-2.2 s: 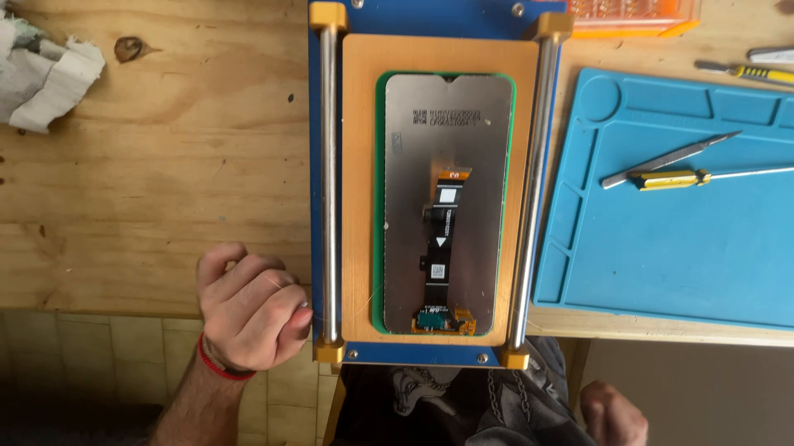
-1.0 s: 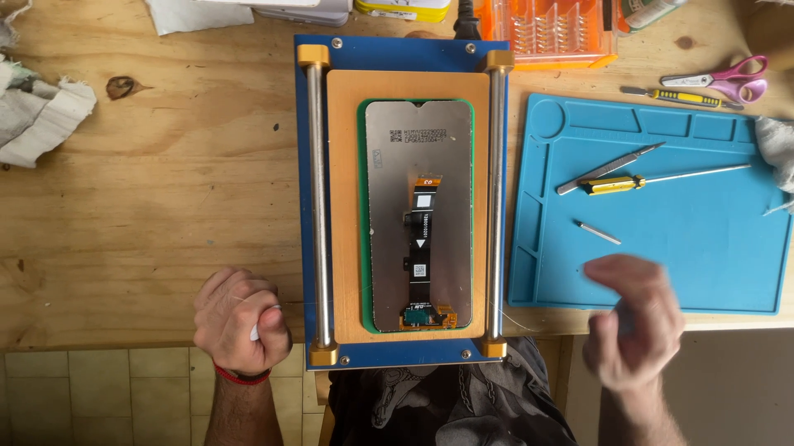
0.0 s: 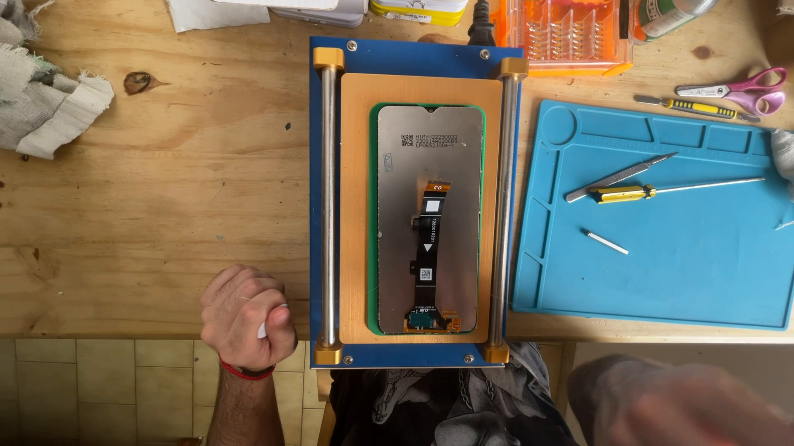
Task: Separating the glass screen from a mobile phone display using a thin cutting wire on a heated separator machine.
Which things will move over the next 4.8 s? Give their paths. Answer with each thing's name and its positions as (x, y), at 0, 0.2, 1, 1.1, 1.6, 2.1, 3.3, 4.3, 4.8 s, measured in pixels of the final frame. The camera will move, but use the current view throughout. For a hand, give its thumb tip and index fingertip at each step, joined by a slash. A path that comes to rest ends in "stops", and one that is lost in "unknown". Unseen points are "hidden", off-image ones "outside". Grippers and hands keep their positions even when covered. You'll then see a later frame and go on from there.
small white wire spool: (263, 330) (266, 329) (265, 339) (264, 340) (267, 338) (254, 337) (250, 329) (205, 353) (166, 372)
thin cutting wire: hidden hidden hidden hidden hidden hidden (519, 306) (495, 288) (501, 286)
left hand: (279, 308)/(281, 305) (283, 309)/(283, 306) (279, 315)/(284, 313) (280, 317)/(283, 313) (282, 318)/(285, 313) (259, 326)/(269, 317) (283, 301)/(261, 319) (234, 324)/(217, 341) (193, 337)/(182, 354)
right hand: (703, 356)/(695, 415) (725, 275)/(662, 303) (562, 363)/(601, 403) (596, 391)/(632, 426) (765, 293)/(710, 280) (530, 230)/(574, 280) (570, 324)/(593, 343) (528, 264)/(575, 287) (530, 262)/(564, 291)

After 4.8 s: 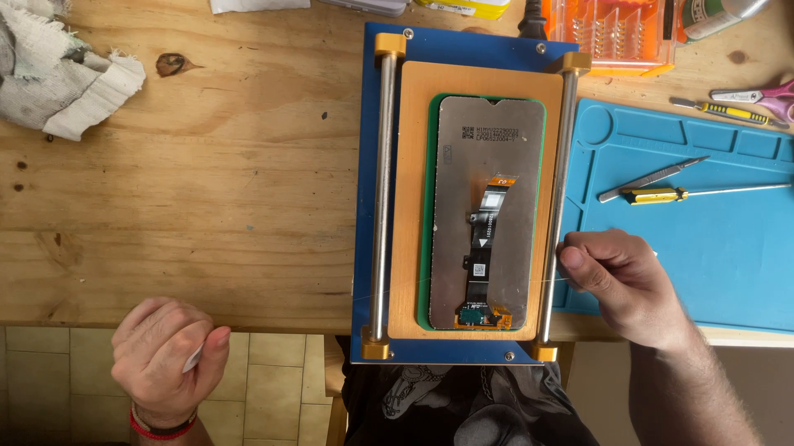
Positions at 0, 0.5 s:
small white wire spool: (193, 359) (140, 381)
left hand: (222, 324)/(208, 341) (162, 345)/(158, 365)

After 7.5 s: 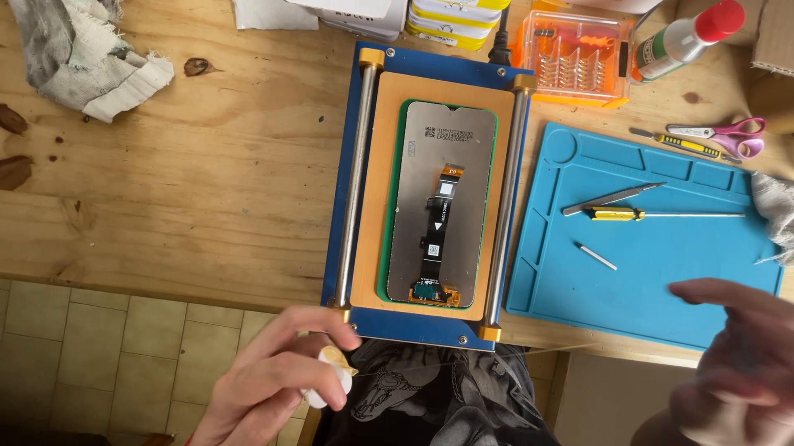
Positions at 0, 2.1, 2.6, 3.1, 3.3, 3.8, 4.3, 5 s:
small white wire spool: (326, 377) (299, 160) (250, 77) (232, 108) (227, 74) (237, 62) (241, 81) (240, 107)
thin cutting wire: hidden hidden (532, 157) (507, 107) (441, 127) (527, 175) (539, 227) (511, 158)
left hand: (294, 382)/(340, 412) (302, 145)/(336, 160) (270, 69)/(295, 89) (238, 94)/(263, 105) (281, 104)/(260, 91) (302, 95)/(264, 89) (303, 109)/(266, 107) (290, 133)/(261, 131)

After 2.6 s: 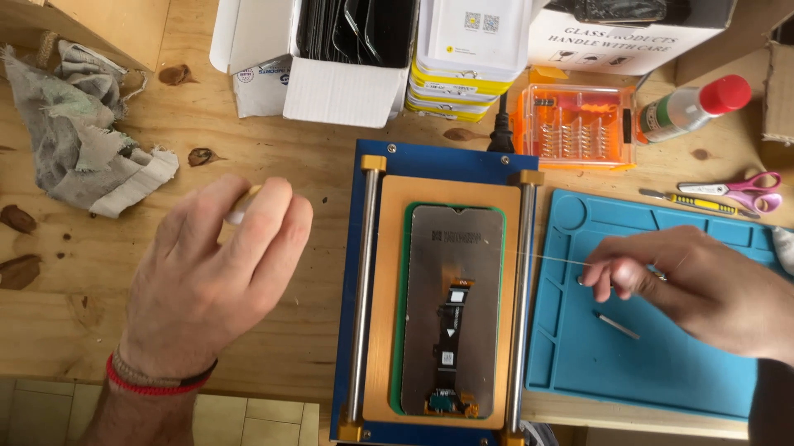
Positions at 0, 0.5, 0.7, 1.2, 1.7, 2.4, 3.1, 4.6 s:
small white wire spool: (244, 206) (228, 230) (222, 198) (232, 177) (237, 192) (238, 210) (238, 257) (276, 281)
thin cutting wire: (533, 256) (505, 205) (439, 218) (530, 250) (547, 293) (512, 240) (526, 230) (522, 264)
left hand: (263, 194)/(289, 209) (233, 217)/(259, 219) (276, 221)/(256, 206) (298, 200)/(260, 199) (299, 214)/(263, 214) (288, 229)/(259, 231) (274, 240)/(257, 255) (311, 266)/(294, 289)
right hand: (617, 269)/(591, 290) (736, 143)/(703, 111) (612, 231)/(625, 254) (649, 273)/(627, 291) (668, 345)/(653, 339) (594, 254)/(584, 275) (565, 246)/(555, 273) (555, 296)/(555, 328)

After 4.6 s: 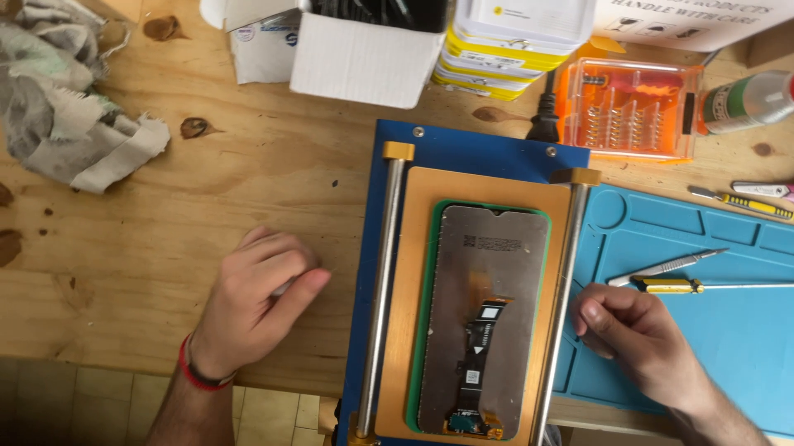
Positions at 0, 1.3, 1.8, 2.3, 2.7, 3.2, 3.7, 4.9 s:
small white wire spool: (284, 286) (249, 334) (274, 294) (292, 298) (261, 368) (298, 342) (283, 363) (302, 343)
thin cutting wire: (561, 275) (437, 283) (450, 279) (433, 270) (440, 281) (560, 317) (559, 304) (557, 325)
left hand: (324, 270)/(304, 294) (288, 324)/(267, 353) (313, 301)/(296, 324) (327, 304)/(322, 316) (295, 370)/(292, 384) (328, 327)/(328, 335) (317, 337)/(316, 355) (331, 317)/(326, 340)
right hand: (587, 305)/(584, 338) (614, 264)/(593, 286) (617, 327)/(590, 333) (607, 327)/(611, 358) (594, 301)/(593, 338) (594, 355)/(597, 391) (592, 339)/(592, 378) (593, 347)/(598, 387)

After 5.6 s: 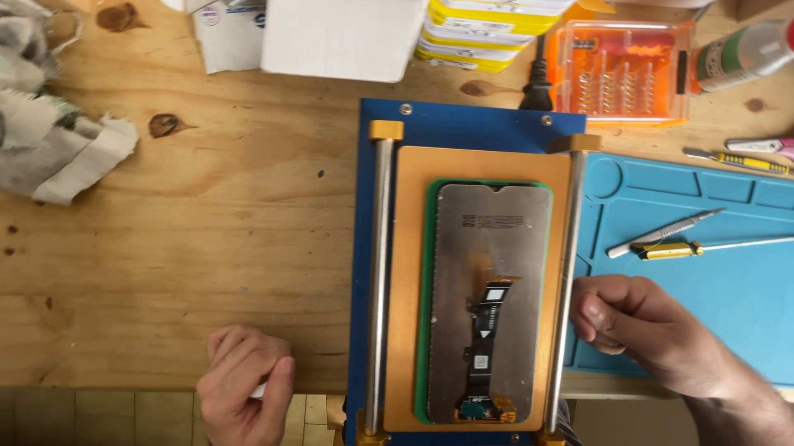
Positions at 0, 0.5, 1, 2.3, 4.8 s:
small white wire spool: (259, 390) (317, 332) (275, 380) (314, 289) (297, 304)
thin cutting wire: (561, 266) (562, 309) (560, 285) (559, 312) (357, 294)
left hand: (288, 355)/(293, 380) (349, 300)/(340, 324) (303, 346)/(306, 372) (353, 289)/(343, 291) (291, 286)/(310, 316)
right hand: (584, 300)/(598, 342) (593, 359)/(604, 397) (584, 304)/(593, 346) (606, 357)/(591, 352) unknown

